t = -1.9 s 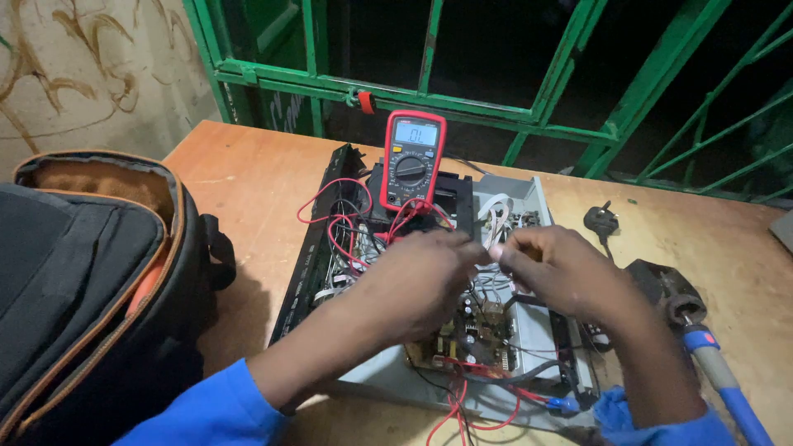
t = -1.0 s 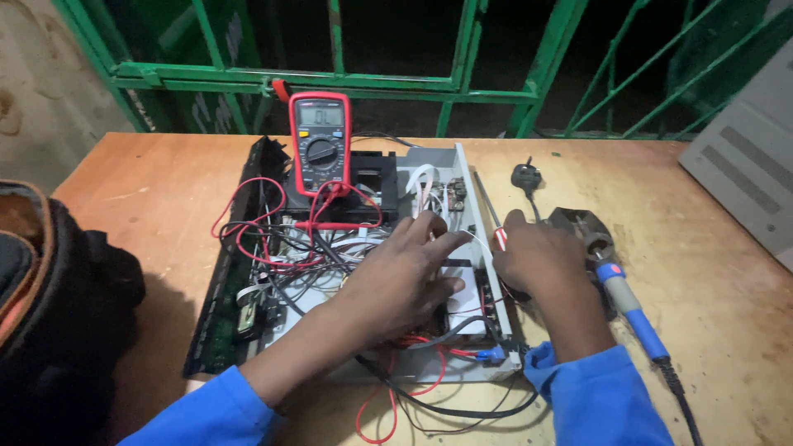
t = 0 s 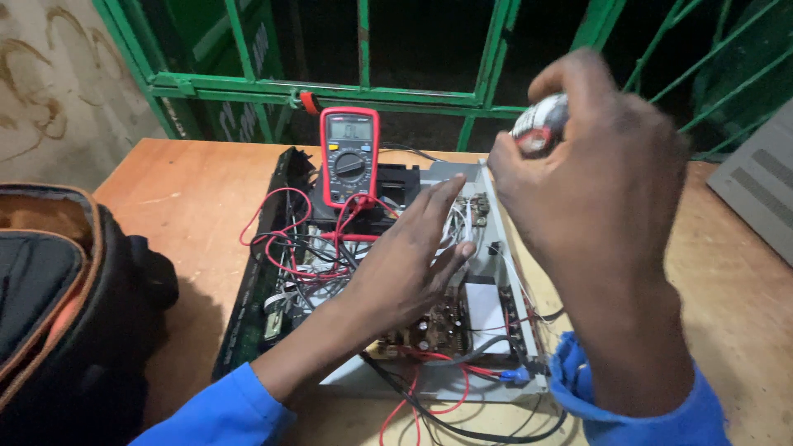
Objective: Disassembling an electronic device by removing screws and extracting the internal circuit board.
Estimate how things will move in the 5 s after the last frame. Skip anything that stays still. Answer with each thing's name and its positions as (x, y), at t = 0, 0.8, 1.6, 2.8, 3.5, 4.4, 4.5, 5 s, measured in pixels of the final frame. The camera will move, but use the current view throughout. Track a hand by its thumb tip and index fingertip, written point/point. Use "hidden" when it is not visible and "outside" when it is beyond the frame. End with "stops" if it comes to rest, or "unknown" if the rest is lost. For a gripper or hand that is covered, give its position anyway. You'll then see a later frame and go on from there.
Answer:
red and white star-patterned screwdriver: (535, 134) (405, 205) (388, 241) (389, 232) (369, 240) (345, 237) (331, 235) (346, 249)
left hand: (471, 246)/(462, 180) (365, 333)/(373, 324) (363, 342)/(358, 334) (307, 349)/(327, 317) (348, 354)/(356, 357) (350, 353)/(347, 352) (365, 346)/(352, 332) (380, 337)/(359, 332)
right hand: (519, 140)/(543, 100) (391, 140)/(415, 84) (431, 153)/(384, 181) (428, 140)/(382, 177) (395, 166)/(357, 199) (357, 178)/(339, 185) (348, 149)/(317, 183) (329, 209)/(330, 172)

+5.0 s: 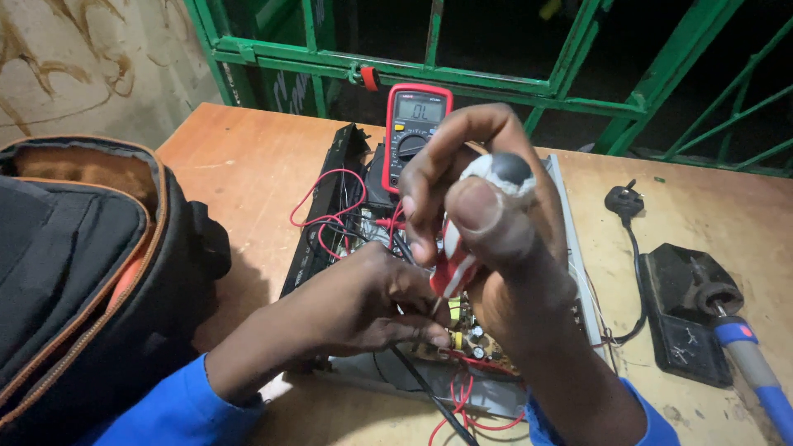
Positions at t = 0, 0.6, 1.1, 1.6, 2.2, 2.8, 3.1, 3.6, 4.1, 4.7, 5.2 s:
red and white star-patterned screwdriver: (461, 254) (480, 237) (458, 209) (435, 206) (452, 209) (444, 210) (443, 210) (475, 206) (507, 199) (581, 157) (586, 151)
left hand: (449, 345)/(423, 335) (447, 343)/(429, 337) (440, 340)/(424, 330) (435, 336)/(414, 341) (417, 331)/(414, 332) (407, 335)/(417, 340) (400, 341)/(413, 343) (442, 350)/(410, 336) (419, 357)/(412, 342) (403, 338)/(411, 322) (408, 355)/(415, 340)
right hand: (463, 206)/(440, 158) (547, 149)/(447, 151) (380, 223)/(408, 178) (356, 241)/(385, 191) (360, 225)/(394, 190) (360, 225)/(393, 195) (356, 231)/(386, 191) (391, 194)/(414, 188) (418, 179)/(437, 179) (487, 140)/(511, 139) (493, 132)/(517, 130)

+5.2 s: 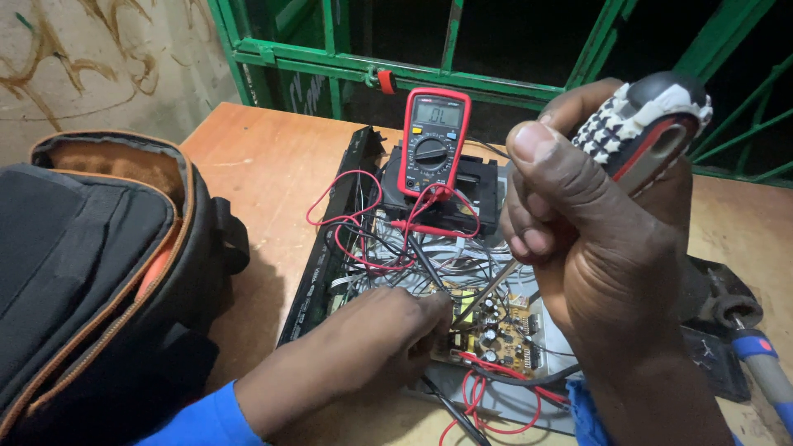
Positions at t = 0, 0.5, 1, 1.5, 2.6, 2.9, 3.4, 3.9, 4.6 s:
red and white star-patterned screwdriver: (613, 155) (607, 155) (595, 158) (579, 161) (570, 164) (574, 160) (571, 160) (578, 158) (562, 201)
left hand: (420, 355)/(428, 340) (425, 360)/(434, 321) (428, 369)/(435, 308) (424, 347)/(421, 306) (422, 353)/(416, 299) (410, 336)/(414, 293) (376, 340)/(404, 303) (376, 364)/(407, 310) (387, 317)/(422, 293)
right hand: (521, 135)/(544, 134) (513, 135)/(535, 138) (501, 142)/(519, 144) (491, 143)/(509, 148) (483, 145)/(504, 147) (489, 139)/(510, 144) (483, 143)/(504, 147) (490, 139)/(510, 149) (538, 126)/(541, 128)

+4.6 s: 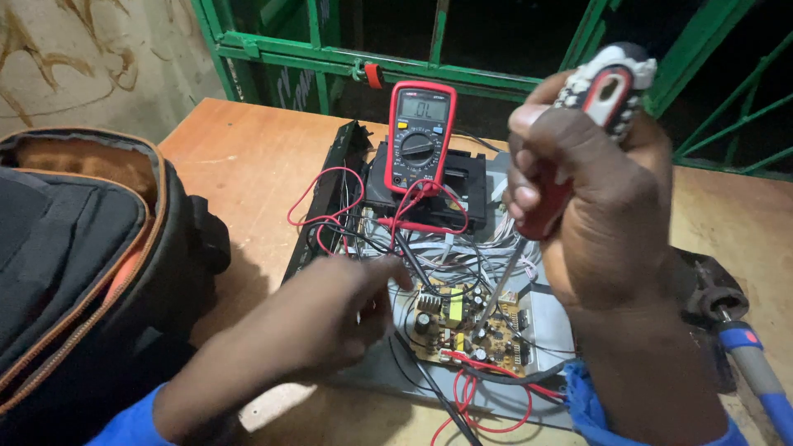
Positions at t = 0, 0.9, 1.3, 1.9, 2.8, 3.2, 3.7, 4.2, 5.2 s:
red and white star-patterned screwdriver: (551, 198) hidden (492, 129) (628, 217) (614, 243) stops
brown circuit board with metal heatsink: (473, 327) (473, 327) (473, 327) (473, 327) (473, 327) (473, 327) (473, 327) (514, 349) (500, 337)
left hand: (376, 318)/(411, 293) (548, 232)/(552, 229) (537, 213)/(530, 214) (609, 247)/(604, 218) (606, 244)/(611, 234) (604, 246)/(604, 249) (609, 251)/(604, 251) (489, 368)/(516, 263) (491, 373)/(500, 251)
right hand: (525, 121)/(529, 123) (508, 136)/(541, 100) (497, 127)/(497, 147) (601, 185)/(605, 204) (624, 229)/(618, 228) (633, 225)/(626, 229) (631, 223)/(622, 228) (564, 236)/(555, 231) (534, 282)/(530, 270)

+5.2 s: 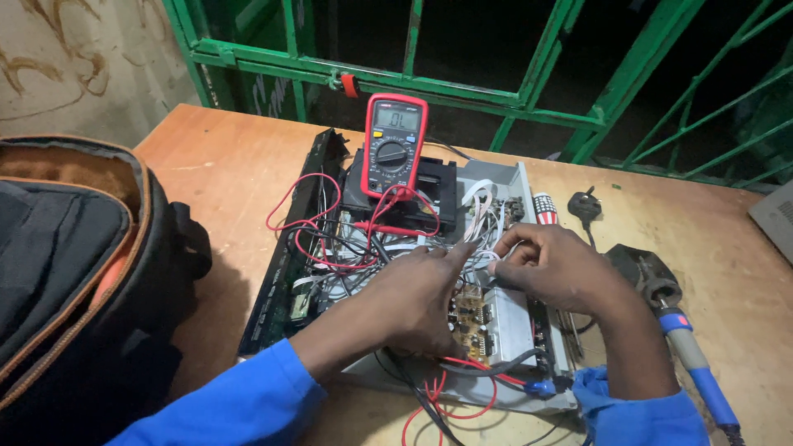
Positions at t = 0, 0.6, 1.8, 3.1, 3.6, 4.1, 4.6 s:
brown circuit board with metal heatsink: (466, 320) (461, 309) (448, 314) (431, 293) (434, 297) stops
thin black wire: hidden hidden hidden hidden (481, 171) (481, 211) hidden
left hand: (460, 356)/(468, 246) (465, 364)/(475, 364) (415, 308)/(390, 307) (402, 305)/(371, 236) (403, 308)/(391, 223) (400, 318)/(420, 231) (398, 315)/(408, 230)
right hand: (499, 274)/(496, 264) (503, 288)/(494, 275) (489, 299)/(488, 281) (469, 250)/(468, 244) (504, 174)/(498, 168) (495, 171)/(467, 167) (482, 242)/(504, 249)

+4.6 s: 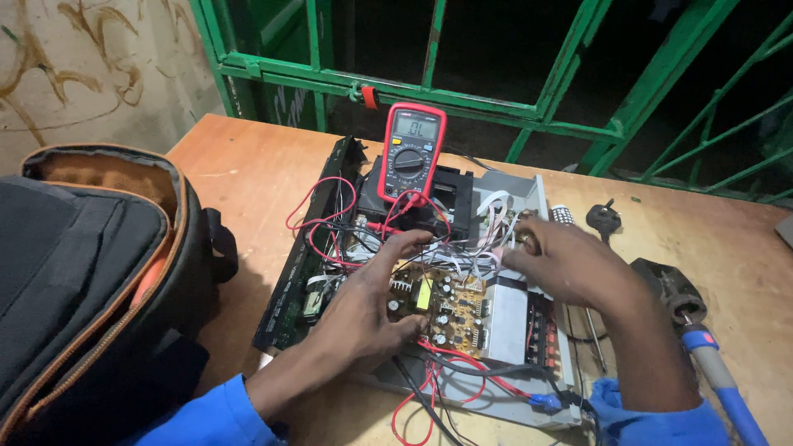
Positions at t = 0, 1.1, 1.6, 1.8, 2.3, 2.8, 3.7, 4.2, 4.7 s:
brown circuit board with metal heatsink: (451, 310) (448, 303) (445, 295) (446, 285) (452, 305) (448, 296) stops
left hand: (416, 323)/(428, 239) (394, 297)/(402, 215) (359, 243)/(370, 201) (347, 228)/(358, 196) (424, 340)/(450, 328) (432, 384)/(402, 295) (445, 332)/(445, 254) (443, 330)/(439, 263) (443, 332)/(439, 264)
right hand: (500, 253)/(522, 260) (475, 285)/(487, 255) (477, 273)/(485, 221) (483, 268)/(488, 224) (480, 273)/(476, 243) (472, 265)/(476, 238) (461, 265)/(460, 243) (462, 272)/(456, 254) (466, 271)/(456, 255)

